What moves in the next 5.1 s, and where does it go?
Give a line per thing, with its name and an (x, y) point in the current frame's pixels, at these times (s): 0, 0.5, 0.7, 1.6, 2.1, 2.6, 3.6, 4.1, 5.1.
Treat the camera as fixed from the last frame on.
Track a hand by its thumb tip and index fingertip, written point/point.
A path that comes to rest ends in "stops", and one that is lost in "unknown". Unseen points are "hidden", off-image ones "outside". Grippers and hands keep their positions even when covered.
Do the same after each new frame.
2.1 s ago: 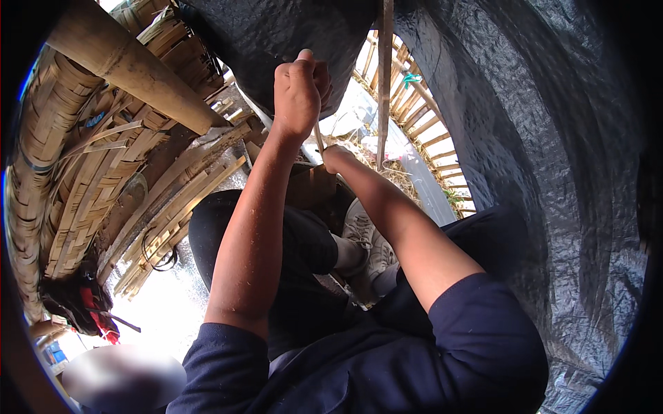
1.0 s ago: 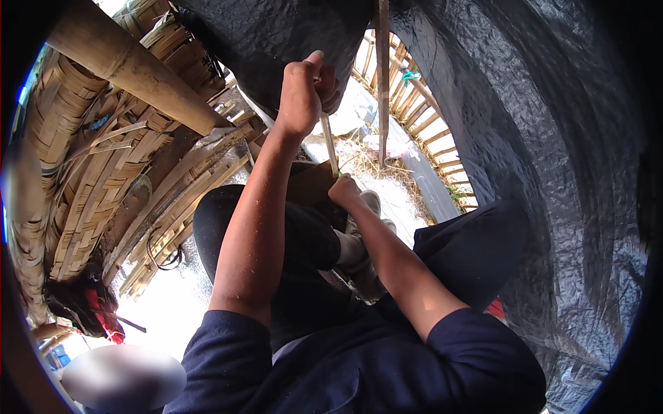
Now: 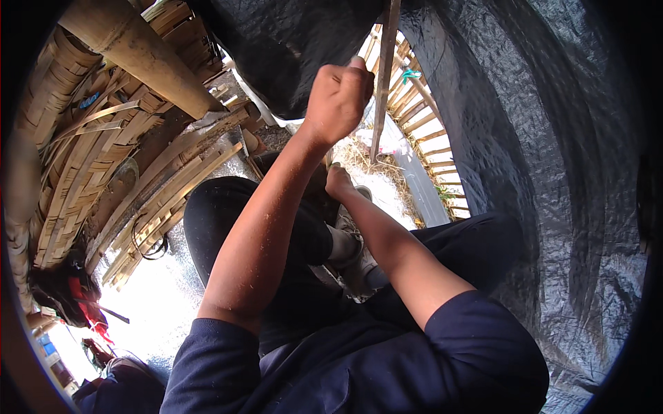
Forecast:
thin bamboo strip: (329, 153) (339, 132) (350, 131) (346, 155) (343, 142) (422, 225) (341, 250) (341, 239) (336, 231)
green-handled knife: (346, 162) (351, 159) (383, 147) (459, 207) (450, 217) (463, 230) (341, 226) (345, 220) (300, 214)
left hand: (358, 58)/(355, 102) (355, 46)/(347, 86) (368, 49)/(352, 84) (380, 70)/(363, 105) (337, 64)/(327, 102) (164, 236)/(269, 251) (289, 245)/(296, 255) (271, 232)/(287, 245) (249, 221)/(269, 232)
right hand: (332, 180)/(335, 172) (351, 165)/(354, 169) (380, 151)/(380, 156) (459, 219)/(456, 227) (449, 228)/(444, 237) (461, 236)/(453, 243) (347, 241)/(346, 242) (344, 233)/(349, 235) (312, 235)/(318, 219)

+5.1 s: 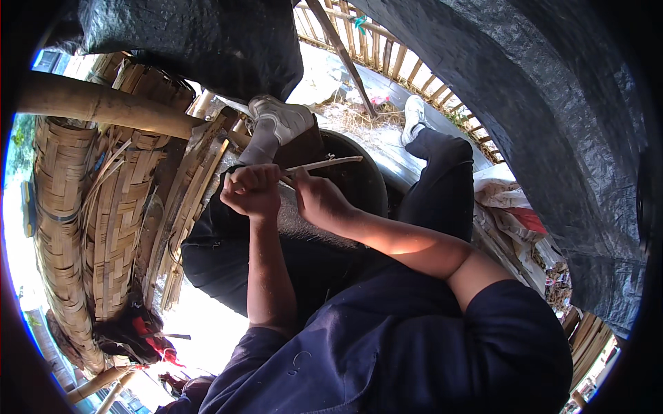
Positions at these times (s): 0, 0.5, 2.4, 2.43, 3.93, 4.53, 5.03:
thin bamboo strip: (307, 168) (308, 169) (320, 169) (351, 155) (301, 169) (295, 169) (288, 169)
green-handled knife: (289, 175) (294, 171) (383, 171) (406, 170) (304, 169) (341, 161) (290, 162)
left hand: (221, 182)/(249, 191) (227, 182)/(250, 191) (244, 186)/(274, 189) (240, 190)/(270, 193) (225, 176)/(250, 186) (215, 177)/(245, 179) (209, 182)/(242, 182)
right hand: (308, 190)/(309, 173) (299, 183)/(305, 178) (383, 173)/(383, 169) (379, 183)/(379, 180) (316, 180)/(323, 185) (338, 166)/(344, 171) (298, 169)/(308, 174)

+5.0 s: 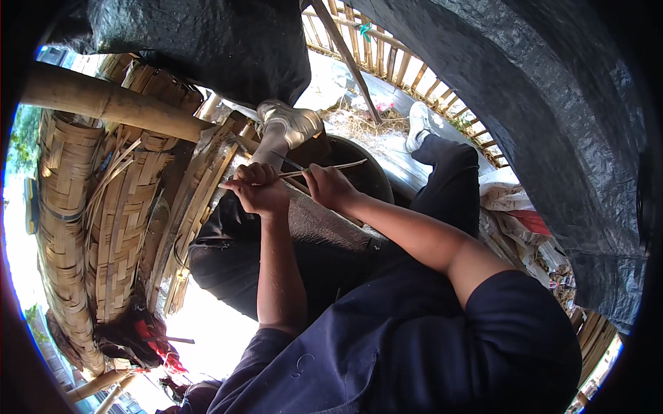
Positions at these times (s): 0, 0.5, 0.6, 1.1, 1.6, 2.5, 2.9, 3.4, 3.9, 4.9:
thin bamboo strip: (298, 173) (289, 182) (291, 183) (295, 181) (294, 180) (313, 173) (308, 175) (301, 177) (316, 168) (312, 161)
green-handled knife: (298, 167) (296, 176) (306, 172) (316, 169) (298, 174) (349, 166) (350, 165) (329, 176) (375, 171) (390, 135)
left hand: (220, 184)/(252, 185) (214, 195)/(244, 194) (215, 193)/(246, 193) (217, 191)/(245, 189) (227, 184)/(249, 195) (234, 178)/(254, 190) unknown
right hand: (307, 174)/(316, 178) (305, 181)/(315, 180) (313, 180)/(323, 179) (314, 177)/(324, 178) (312, 180)/(323, 187) (346, 174)/(353, 176) (348, 173)/(355, 176) (340, 182)/(345, 181) (368, 174)/(373, 175) (388, 135)/(392, 153)

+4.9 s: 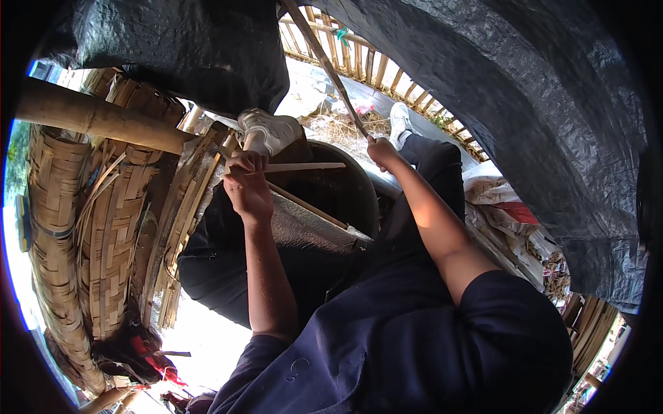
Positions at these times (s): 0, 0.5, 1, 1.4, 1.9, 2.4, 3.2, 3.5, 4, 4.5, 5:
green-handled knife: (369, 138) (293, 169) (289, 168) (282, 174) (279, 161) (308, 166) (313, 163) (320, 162) (292, 182) (324, 173) (332, 170)
left hand: (223, 180)/(249, 169) (242, 178)/(261, 178) (224, 181)/(245, 188) (230, 180)/(247, 196) (224, 178)/(242, 192) (232, 180)/(248, 193) (223, 179)/(241, 194) (222, 176)/(239, 190) (213, 184)/(230, 197) (230, 181)/(245, 195) (229, 183)/(242, 197)
right hand: (368, 137)/(372, 155) (301, 177)/(306, 186) (305, 177)/(311, 184) (295, 178)/(300, 186) (291, 170)/(297, 184) (311, 175)/(315, 179) (313, 168)/(318, 176) (321, 166)/(324, 174) (305, 183)/(314, 187) (322, 179)/(329, 183) (328, 177)/(335, 180)

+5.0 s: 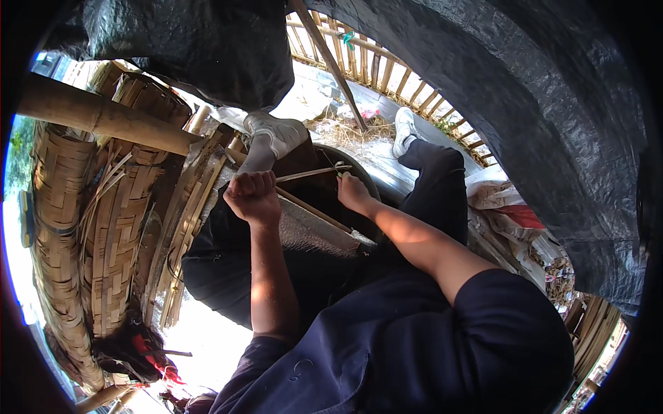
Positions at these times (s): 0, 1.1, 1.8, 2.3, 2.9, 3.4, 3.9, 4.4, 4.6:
green-handled knife: (337, 172) (322, 174) (327, 176) (353, 177) (344, 174) (316, 178) (351, 175) (307, 176) (321, 172)
left hand: (232, 182)/(245, 196) (226, 184)/(242, 196) (228, 185)/(243, 199) (235, 182)/(248, 195) (224, 174)/(242, 190) (215, 185)/(233, 199) (220, 176)/(237, 191) (209, 181)/(227, 197) (210, 177)/(227, 192)
right hand: (333, 179)/(340, 182) (332, 183)/(339, 184) (335, 184)/(342, 185) (352, 178)/(358, 183) (344, 177)/(350, 182) (326, 185)/(331, 187) (349, 176)/(353, 184) (317, 181)/(323, 184) (323, 177)/(329, 181)

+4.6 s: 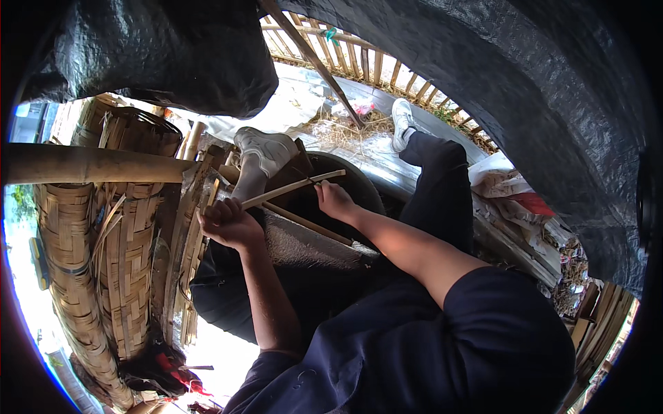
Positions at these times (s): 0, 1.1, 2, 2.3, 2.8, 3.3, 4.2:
thin bamboo strip: (278, 191) (273, 196) (279, 193) (275, 195) (278, 193) (276, 195) (255, 208)
green-handled knife: (314, 183) (271, 206) (325, 183) (280, 197) (327, 180) (324, 178) (325, 170)
left hand: (197, 213)/(217, 224) (197, 216)/(216, 228) (199, 213)/(219, 226) (197, 214)/(218, 227) (202, 208)/(220, 222) (201, 209)/(220, 221) (214, 213)/(236, 224)
right hand: (316, 188)/(323, 190) (286, 203)/(293, 203) (314, 191)/(321, 194) (298, 201)/(308, 202) (324, 188)/(332, 192) (325, 186)/(332, 188) (335, 182)/(336, 179)

